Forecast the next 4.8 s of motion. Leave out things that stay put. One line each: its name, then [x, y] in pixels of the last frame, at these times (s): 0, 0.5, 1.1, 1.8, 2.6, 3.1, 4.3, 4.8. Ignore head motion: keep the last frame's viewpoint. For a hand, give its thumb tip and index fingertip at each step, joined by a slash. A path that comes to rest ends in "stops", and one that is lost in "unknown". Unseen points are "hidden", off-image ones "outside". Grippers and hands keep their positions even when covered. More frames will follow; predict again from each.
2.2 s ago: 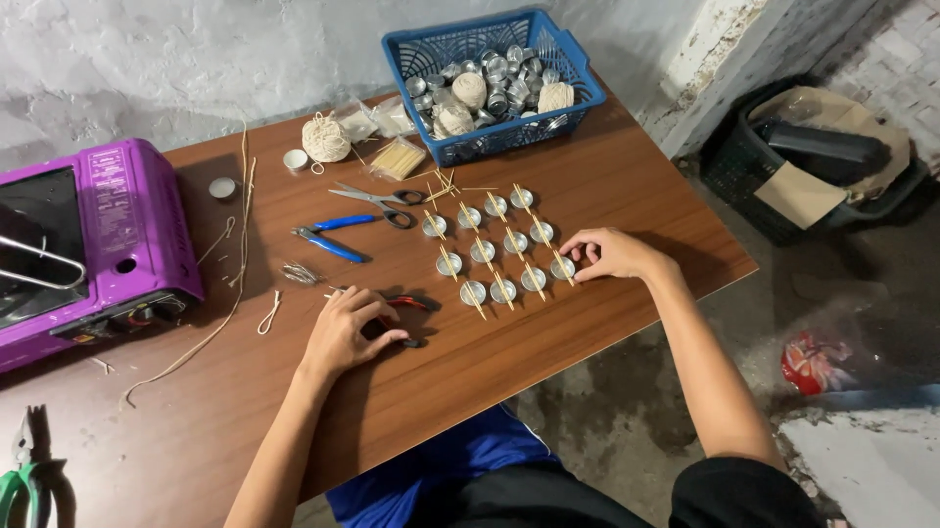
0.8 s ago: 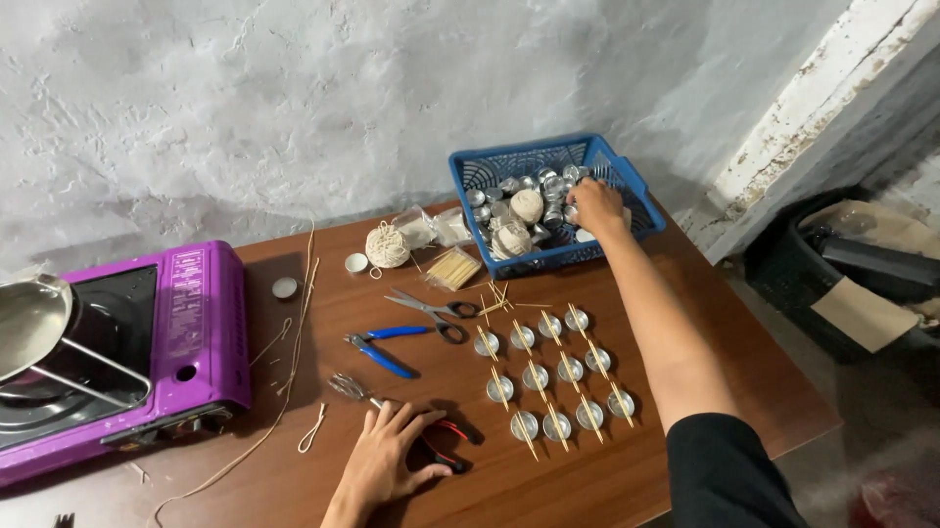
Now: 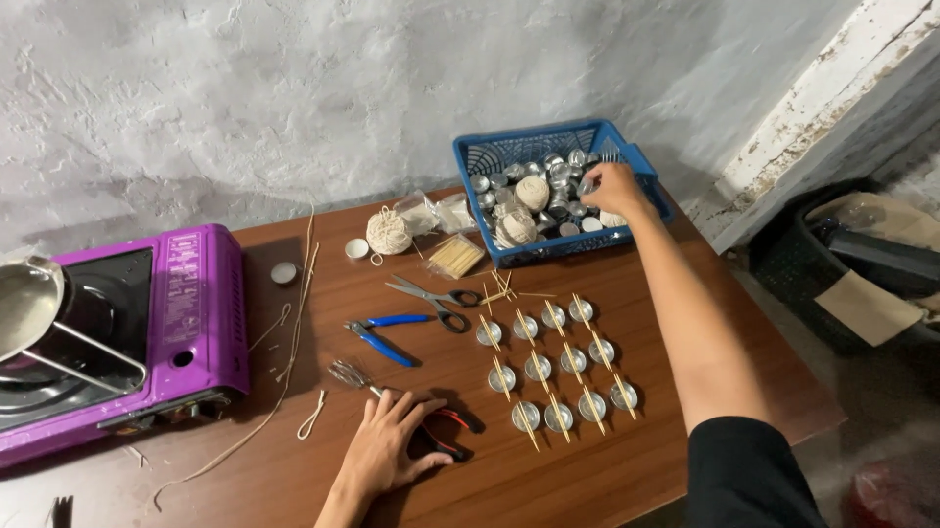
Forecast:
empty metal tealight cup: [590, 185] [594, 192] [407, 470] [397, 470] stops
blue-handled cutters: [376, 333] [376, 333] [376, 333] [376, 333] [376, 333] [376, 333] [392, 382] [365, 352]
short white wick string: [311, 417] [311, 417] [314, 406] [318, 396] [317, 400] [310, 406] [322, 403] [300, 416]
left hand: [455, 459]/[442, 399] [442, 461]/[437, 407] [316, 425]/[303, 411] [346, 418]/[329, 417] [338, 430]/[327, 424] [353, 428]/[345, 423] [328, 408]/[329, 401] [292, 414]/[292, 406]
right hand: [582, 199]/[584, 179] [584, 208]/[585, 183] [406, 501]/[397, 463] [413, 432]/[409, 413] [364, 410]/[367, 408] [371, 412]/[376, 405] [399, 400]/[405, 393] [362, 371]/[385, 335]

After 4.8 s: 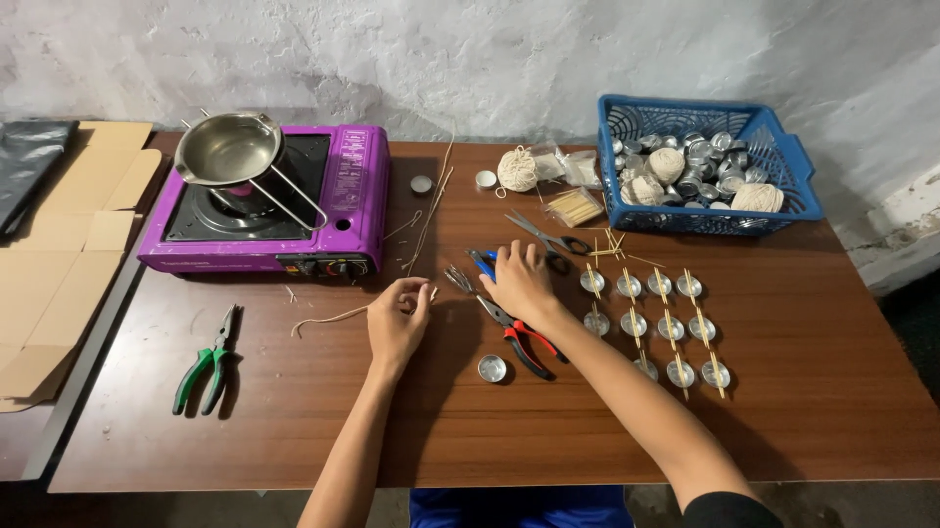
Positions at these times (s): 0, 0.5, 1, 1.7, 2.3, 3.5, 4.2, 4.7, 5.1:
black-handled scissors: [548, 241] [548, 241] [548, 241] [548, 238] [548, 225] [466, 279] [473, 279] [502, 279] [493, 337]
short white wick string: [430, 293] [423, 304] [430, 307] [431, 301] [428, 286] [434, 296] [456, 294] [441, 294] [433, 292]
left hand: [427, 289]/[428, 282] [392, 305]/[390, 297] [427, 314]/[416, 308] [432, 304]/[419, 302] [426, 293]/[427, 280] [427, 285]/[436, 286] [464, 301]/[464, 292] [451, 296]/[446, 292] [445, 293]/[436, 291]
right hand: [482, 278]/[506, 254] [509, 329]/[517, 313] [537, 318]/[537, 312] [563, 261]/[568, 251] [553, 253]/[553, 229] [443, 310]/[446, 277] [462, 315]/[464, 286] [495, 297]/[491, 294] [489, 354]/[480, 368]

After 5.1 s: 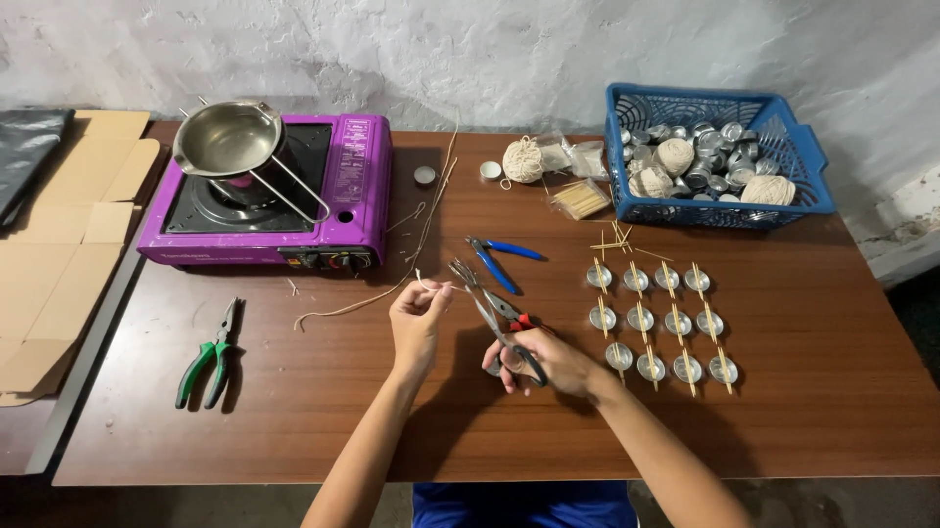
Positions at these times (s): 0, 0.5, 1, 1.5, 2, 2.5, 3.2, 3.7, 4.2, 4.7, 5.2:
black-handled scissors: [499, 333] [494, 320] [487, 323] [485, 322] [481, 324] [522, 309] [550, 240] [548, 230] stops
short white wick string: [438, 286] [438, 286] [443, 286] [444, 287] [439, 286] [299, 306] [286, 315] stops
tiny wick piece: hidden hidden hidden [481, 285] [466, 324] stops
left hand: [450, 287]/[441, 285] [457, 290]/[443, 283] [462, 290]/[446, 279] [461, 291]/[446, 280] [459, 293]/[445, 280] [333, 327]/[309, 314] [423, 279]/[419, 270] [455, 295]/[456, 289] [467, 318]/[465, 311] stops
right hand: [496, 350]/[486, 364] [487, 333]/[475, 347] [472, 350]/[478, 352] [471, 344]/[480, 355] [471, 352]/[481, 362] [514, 342]/[519, 337] [549, 268]/[555, 251] [556, 255]/[555, 243] [568, 215]/[564, 212] [561, 204]/[563, 212] [558, 197]/[560, 208]

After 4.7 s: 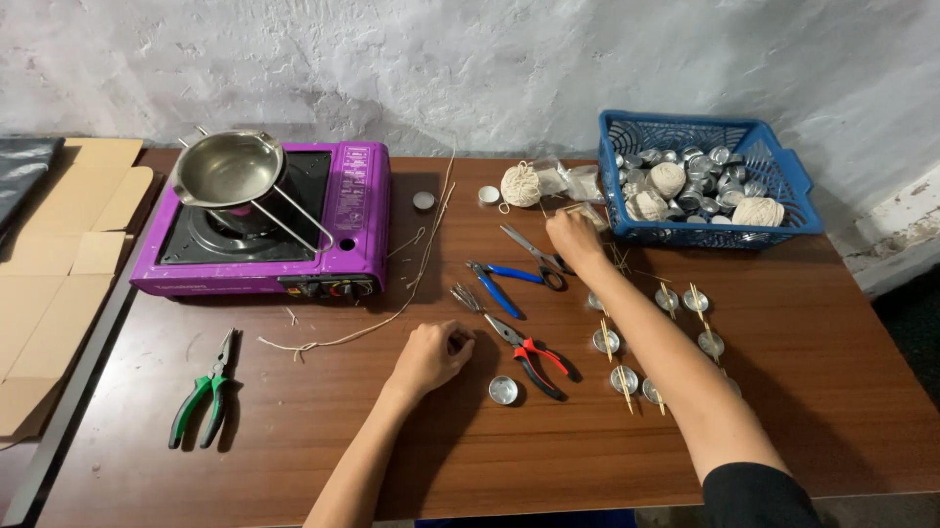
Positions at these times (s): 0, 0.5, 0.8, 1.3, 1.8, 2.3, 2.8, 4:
pair of wooden toothpicks: hidden hidden hidden [546, 221] [553, 237] hidden hidden [517, 335]
left hand: [471, 344]/[469, 337] [471, 345]/[469, 338] [471, 345]/[468, 338] [472, 356]/[467, 340] [421, 333]/[414, 326] stops
right hand: [557, 227]/[559, 236] [555, 221]/[556, 232] [550, 222]/[552, 227] [544, 215]/[548, 215] [552, 230]/[555, 225] [543, 227]/[545, 233] [560, 224]/[563, 225] [517, 313]/[514, 290]

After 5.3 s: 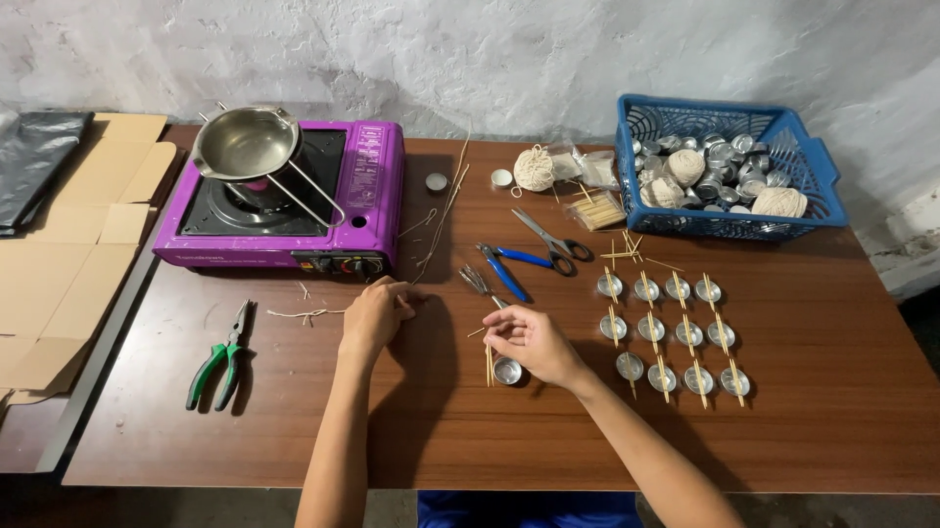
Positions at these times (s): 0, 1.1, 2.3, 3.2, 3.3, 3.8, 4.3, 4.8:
tiny wick piece: [476, 331] [511, 311] [514, 302] [510, 306] stops
pair of wooden toothpicks: [489, 364] [519, 318] [517, 293] [513, 302] [513, 302] [516, 302] [517, 308] [508, 301]
left hand: [413, 315]/[416, 298] [520, 323]/[518, 297] [524, 306]/[511, 290] [516, 313]/[504, 295] [517, 315]/[503, 294] [519, 311]/[508, 296] [518, 305]/[509, 298] [513, 307]/[501, 293]
right hand: [488, 340]/[486, 316] [524, 299]/[532, 273] [513, 311]/[515, 292] [523, 313]/[517, 301] [525, 314]/[519, 300] [526, 315]/[519, 298] [523, 318]/[513, 306] [524, 316]/[514, 297]

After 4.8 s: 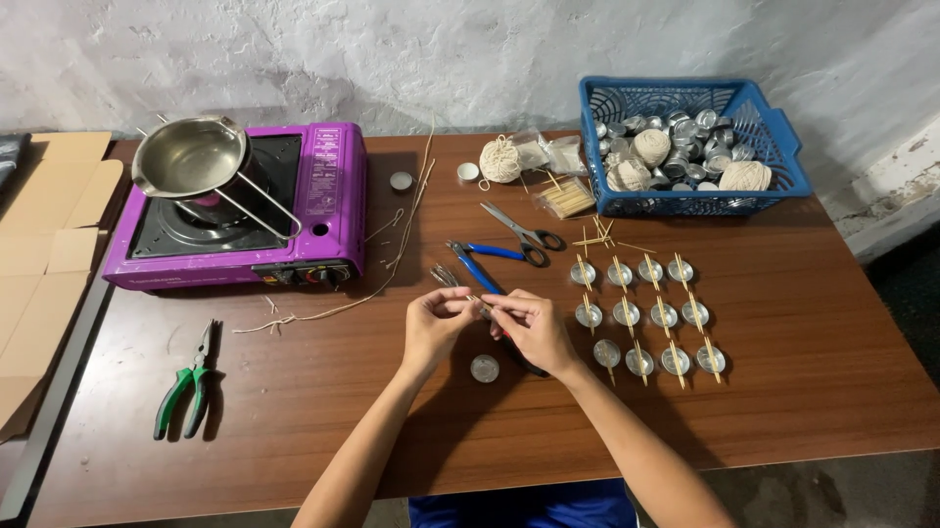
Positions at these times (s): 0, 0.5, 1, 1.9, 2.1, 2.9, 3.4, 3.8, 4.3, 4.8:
left hand: [483, 305]/[471, 291] [483, 304]/[468, 292] [487, 303]/[484, 296] [487, 312]/[465, 297] [484, 314]/[473, 308] [471, 305]/[469, 291] [478, 315]/[479, 307] [470, 318]/[470, 308] [480, 312]/[466, 287] [481, 314]/[463, 294]
right hand: [494, 313]/[482, 295] [497, 310]/[484, 296] [494, 309]/[485, 298] [499, 306]/[488, 297] [503, 308]/[490, 302] [497, 320]/[488, 319] [490, 319]/[484, 317] [489, 322]/[481, 321] [488, 317]/[484, 309] [492, 312]/[491, 312]

